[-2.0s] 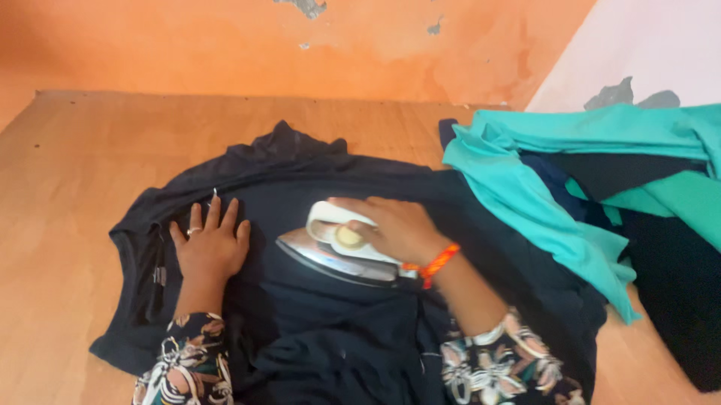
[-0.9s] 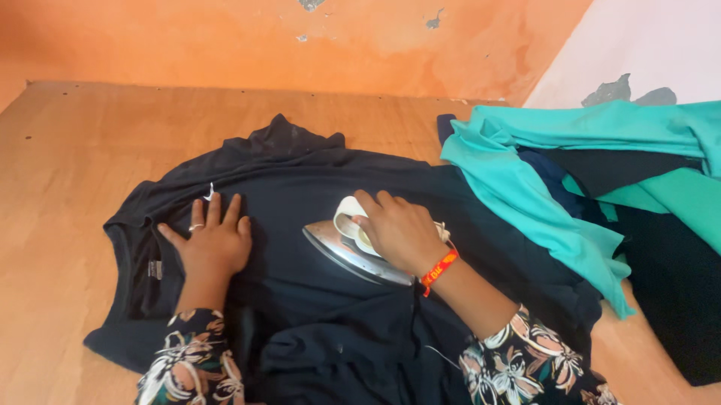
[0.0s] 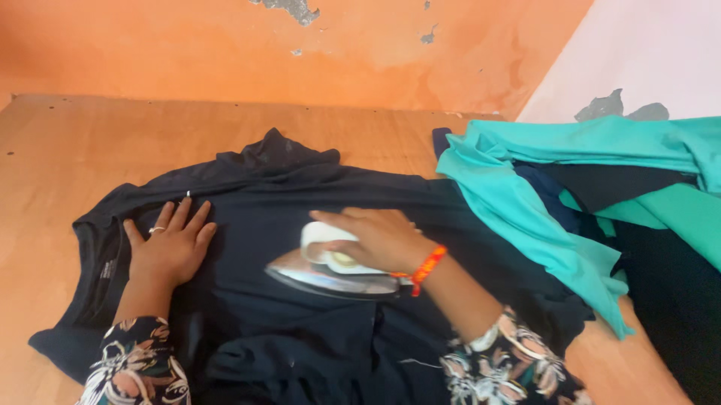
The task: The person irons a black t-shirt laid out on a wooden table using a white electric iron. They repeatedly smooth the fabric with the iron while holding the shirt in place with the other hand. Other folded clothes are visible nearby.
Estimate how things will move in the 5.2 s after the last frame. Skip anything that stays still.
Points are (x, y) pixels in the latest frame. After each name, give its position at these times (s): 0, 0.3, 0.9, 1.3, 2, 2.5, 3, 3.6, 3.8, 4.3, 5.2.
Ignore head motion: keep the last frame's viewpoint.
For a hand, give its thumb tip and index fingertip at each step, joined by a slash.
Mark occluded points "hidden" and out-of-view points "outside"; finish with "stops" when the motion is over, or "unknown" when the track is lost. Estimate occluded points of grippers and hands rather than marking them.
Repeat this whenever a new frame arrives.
white electric iron: (336, 267) (352, 234) (364, 257) (328, 234) (285, 250) (285, 250) (285, 250) (291, 242) (311, 259) (354, 252) (389, 249)
black t-shirt: (315, 295) (320, 293) (311, 288) (311, 288) (311, 288) (303, 300) (296, 300) (299, 273) stops
left hand: (209, 225)/(203, 200) (251, 220)/(237, 196) (269, 231)/(259, 205) (245, 230)/(230, 204) (258, 224)/(245, 216) (295, 379)/(278, 324) outside (307, 213)/(265, 210) (326, 240)/(295, 227) (372, 230)/(344, 222) (406, 229)/(375, 225)
right hand: (329, 246)/(315, 209) (338, 204)/(343, 168) (360, 238)/(352, 204) (311, 203)/(323, 173) (346, 238)/(354, 209) (341, 240)/(348, 209) (335, 249)/(336, 217) (352, 239)/(348, 210) (367, 225)/(363, 202) (380, 209)/(372, 200) (401, 199)/(393, 181)

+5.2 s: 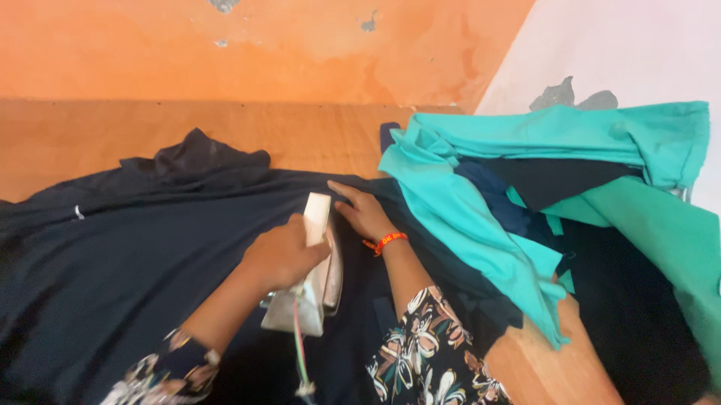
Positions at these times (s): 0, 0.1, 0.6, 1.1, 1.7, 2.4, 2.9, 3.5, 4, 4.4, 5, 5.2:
white electric iron: (306, 268) (299, 284) (346, 255) (341, 277) (366, 250) (390, 244) (288, 236) (315, 230) (255, 243) (249, 230) (249, 230) (230, 233)
turquoise garment: (454, 174) (454, 174) (454, 174) (454, 174) (454, 174) (454, 174) (454, 174) (454, 174) (454, 174) (440, 164) (462, 163) (462, 163)
left hand: (327, 244)/(298, 238) (318, 264)/(292, 251) (369, 231)/(339, 221) (365, 256)/(332, 243) (349, 203)/(356, 216) (257, 227)/(243, 197) (201, 215)/(196, 186) (198, 215)/(196, 187) (175, 226)/(177, 194) (161, 218)/(162, 186) (154, 215)/(159, 183) (147, 213)/(151, 183)
right hand: (337, 204)/(330, 184) (342, 211)/(331, 187) (371, 191)/(357, 182) (384, 195)/(370, 185) (353, 206)/(374, 186) (396, 222)/(379, 189) (251, 219)/(280, 204) (291, 189)/(320, 182) (219, 202)/(244, 193) (357, 160)/(364, 172) (295, 150)/(300, 152) (184, 198)/(222, 176)

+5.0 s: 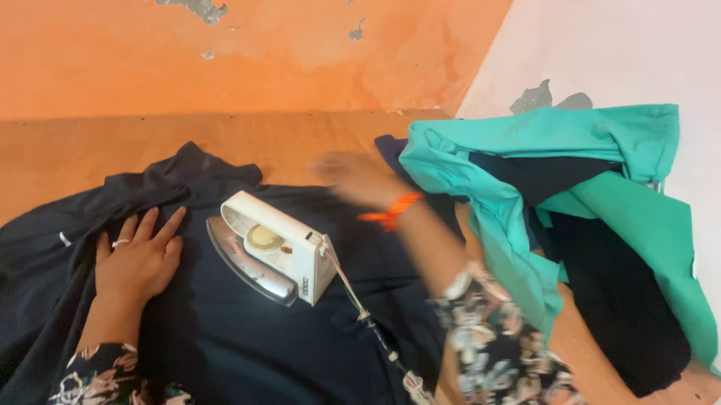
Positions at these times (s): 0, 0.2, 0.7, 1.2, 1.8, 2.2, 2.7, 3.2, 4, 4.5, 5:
white electric iron: (270, 247) (259, 252) (350, 221) (350, 244) (337, 239) (379, 246) (301, 265) (370, 237) (357, 234) (376, 264) (377, 217)
left hand: (176, 241)/(177, 209) (169, 239)/(170, 210) (221, 240)/(214, 224) outside/(396, 372) (209, 255)/(203, 225) (189, 246)/(186, 216) (177, 241)/(175, 211) (224, 239)/(200, 211) (237, 257)/(216, 227) stops
right hand: (317, 168)/(317, 170) (217, 221)/(248, 198) (333, 193)/(345, 179) (333, 227)/(338, 211) (313, 222)/(326, 208) (359, 232)/(365, 215) (276, 258)/(288, 238) (344, 203)/(362, 190) (337, 184)/(355, 183) (352, 229)/(366, 218) (365, 172)/(381, 173)

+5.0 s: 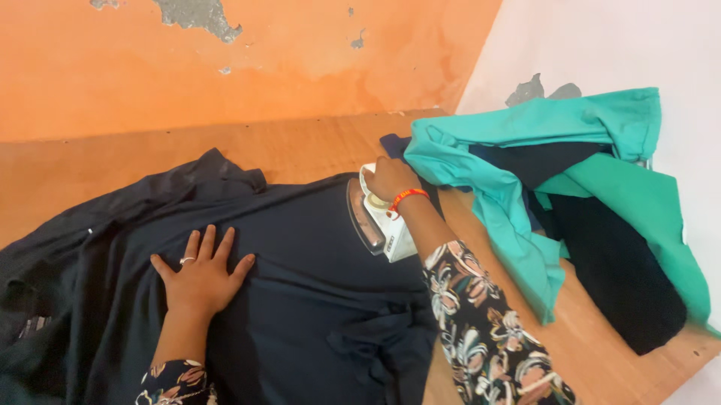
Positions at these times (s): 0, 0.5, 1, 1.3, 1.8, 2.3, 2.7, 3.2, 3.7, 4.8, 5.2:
white electric iron: (380, 214) (392, 246) (349, 219) (358, 247) (374, 217) (359, 251) (302, 231) (358, 223) (376, 202) (300, 227) (350, 253)
left hand: (250, 258)/(228, 229) (248, 258)/(231, 228) (274, 262)/(263, 232) (263, 257)/(255, 228) (263, 260)/(252, 231) (232, 251)/(220, 227) (217, 255)/(203, 231) (215, 256)/(200, 233) (216, 254)/(203, 231) (229, 253)/(213, 227) (230, 253)/(217, 227)
right hand: (366, 171)/(382, 172) (370, 206)/(386, 202) (327, 176)/(345, 179) (330, 211)/(343, 194) (356, 175)/(371, 171) (339, 229)/(334, 220) (269, 205)/(276, 193) (335, 190)/(348, 182) (359, 163)/(378, 161) (268, 199)/(282, 188) (330, 235)/(326, 224)

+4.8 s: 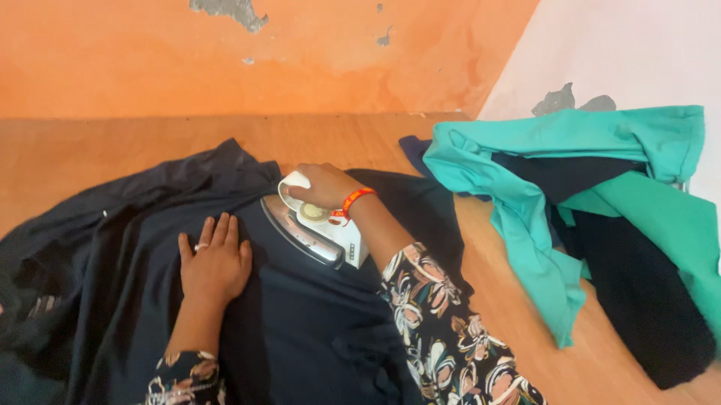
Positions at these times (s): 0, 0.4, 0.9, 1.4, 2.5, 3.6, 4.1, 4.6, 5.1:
white electric iron: (315, 222) (365, 251) (333, 219) (383, 239) (339, 224) (367, 217) (364, 216) (374, 218) (391, 237)
left hand: (244, 243)/(230, 217) (245, 244)/(234, 218) (241, 243)/(228, 216) (246, 241)/(232, 214) (237, 204)/(204, 189) (355, 310)/(351, 259) (360, 388)/(391, 342) (363, 389)/(386, 365) outside/(397, 387)
right hand: (286, 192)/(300, 182) (346, 231)/(343, 221) (306, 192)/(313, 188) (361, 218)/(359, 200) (315, 197)/(327, 179) (350, 178)/(369, 170) (344, 190)/(357, 176) (359, 182)/(377, 170) (382, 205)/(393, 181)

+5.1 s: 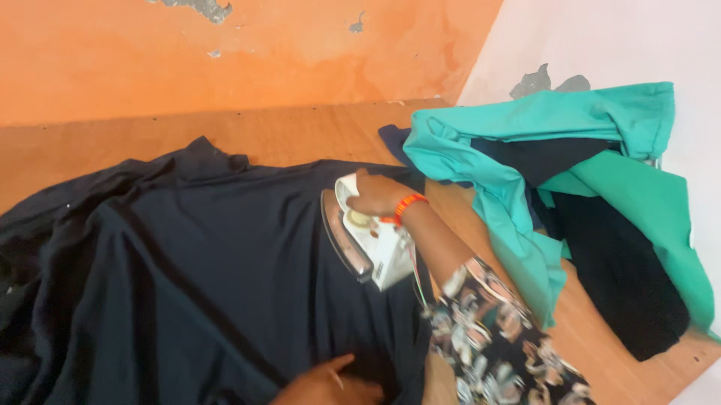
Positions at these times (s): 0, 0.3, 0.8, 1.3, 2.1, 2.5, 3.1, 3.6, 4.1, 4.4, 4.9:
white electric iron: (365, 233) (368, 247) (357, 226) (333, 270) (354, 250) (372, 207) (336, 261) (297, 219) (309, 252) (282, 228) (290, 238)
left hand: outside/(375, 385) (289, 309)/(268, 262) (283, 313)/(261, 267) (251, 225)/(244, 212) (222, 230)/(220, 205) (219, 236)/(214, 210) (214, 230)/(208, 205) (207, 230)/(198, 207) (208, 226)/(200, 203) (203, 226)/(194, 202) (227, 179)/(227, 199)
right hand: (353, 202)/(364, 177) (357, 210)/(367, 168) (344, 188)/(349, 170) (318, 236)/(309, 204) (339, 210)/(354, 191) (365, 169)/(382, 154) (320, 220)/(329, 189) (282, 179)/(295, 144) (288, 218)/(281, 191) (261, 193)/(255, 169) (282, 182)/(290, 166)

